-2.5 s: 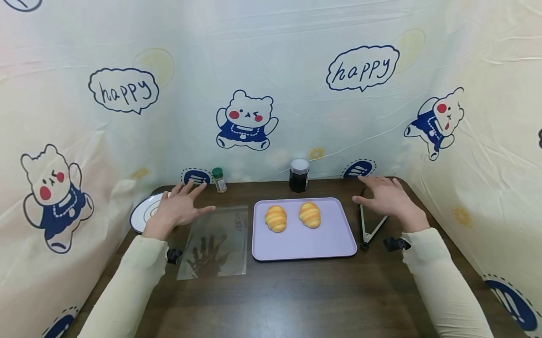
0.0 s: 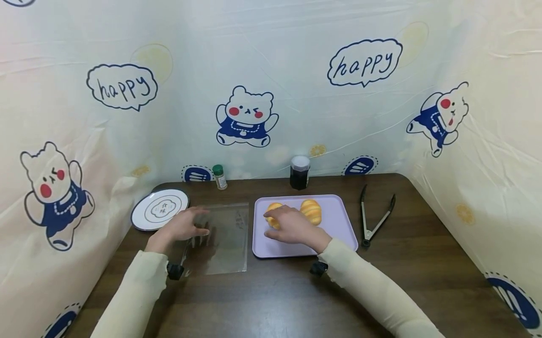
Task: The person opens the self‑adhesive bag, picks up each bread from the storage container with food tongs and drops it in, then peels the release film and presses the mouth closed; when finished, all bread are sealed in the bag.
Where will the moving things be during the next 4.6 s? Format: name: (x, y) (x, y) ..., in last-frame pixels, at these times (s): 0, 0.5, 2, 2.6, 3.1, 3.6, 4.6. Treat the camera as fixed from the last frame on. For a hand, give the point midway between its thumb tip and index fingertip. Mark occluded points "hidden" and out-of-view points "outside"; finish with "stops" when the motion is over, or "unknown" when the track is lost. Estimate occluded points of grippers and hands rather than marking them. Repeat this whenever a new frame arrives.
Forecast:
clear plastic bag: (217, 238) (217, 238) (221, 243) (224, 246) (223, 244) (216, 243) (229, 239)
left hand: (201, 222) (201, 224) (200, 228) (201, 229) (199, 230) (196, 218) (218, 210)
right hand: (257, 226) (244, 237) (237, 254) (236, 253) (235, 252) (244, 238) (266, 214)

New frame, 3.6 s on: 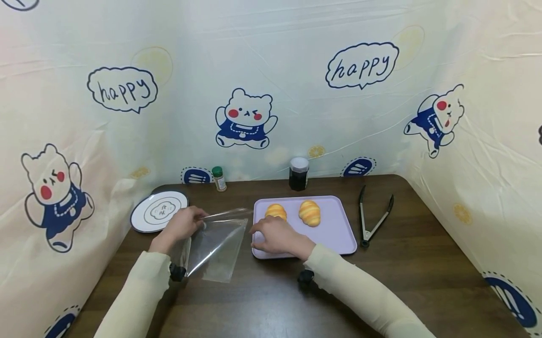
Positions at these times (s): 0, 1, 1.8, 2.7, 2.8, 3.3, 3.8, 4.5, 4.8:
clear plastic bag: (215, 244) (228, 240) (228, 240) (237, 247) stops
left hand: (196, 219) (218, 211) (225, 213) (249, 220) stops
right hand: (243, 239) (265, 215) (254, 216) (254, 218) (255, 218) (256, 219) (258, 223) (260, 226) (256, 220)

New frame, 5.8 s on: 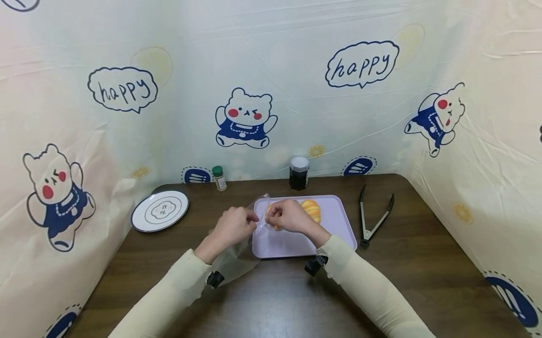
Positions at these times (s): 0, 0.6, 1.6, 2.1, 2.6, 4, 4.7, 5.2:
clear plastic bag: (236, 244) (238, 230) (244, 225) (242, 228) (240, 233) stops
right hand: (260, 222) (262, 218) (264, 216) (264, 216) (264, 216) (320, 203) (356, 211) (364, 218)

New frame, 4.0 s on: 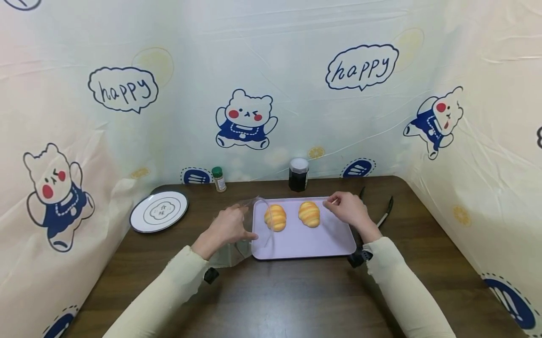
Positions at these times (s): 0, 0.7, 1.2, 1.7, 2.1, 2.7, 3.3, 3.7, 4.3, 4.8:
metal tongs with black tips: (375, 219) (375, 219) (372, 219) (373, 217) (375, 217) (378, 212) (378, 211) (370, 205) (340, 209) (315, 213)
right hand: (319, 204) (355, 212) (364, 219) (368, 217) (373, 227) (378, 218) (378, 214) (368, 210) (341, 212) (317, 215)

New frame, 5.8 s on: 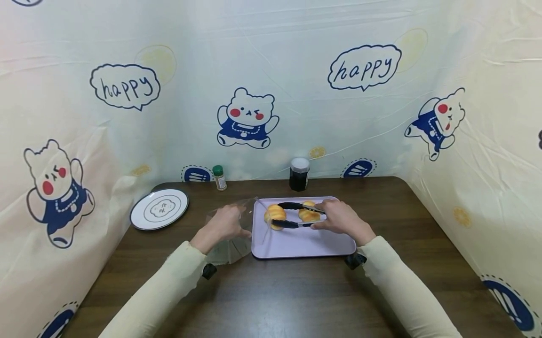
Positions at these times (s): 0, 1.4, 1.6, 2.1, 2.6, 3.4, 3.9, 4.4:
metal tongs with black tips: (306, 216) (299, 211) (298, 214) (296, 220) (296, 224) (295, 216) (293, 220) (292, 221)
golden croissant-shaped bread: (275, 217) (260, 209) (259, 215) (258, 223) (258, 228) (258, 217) (260, 223) (259, 224)

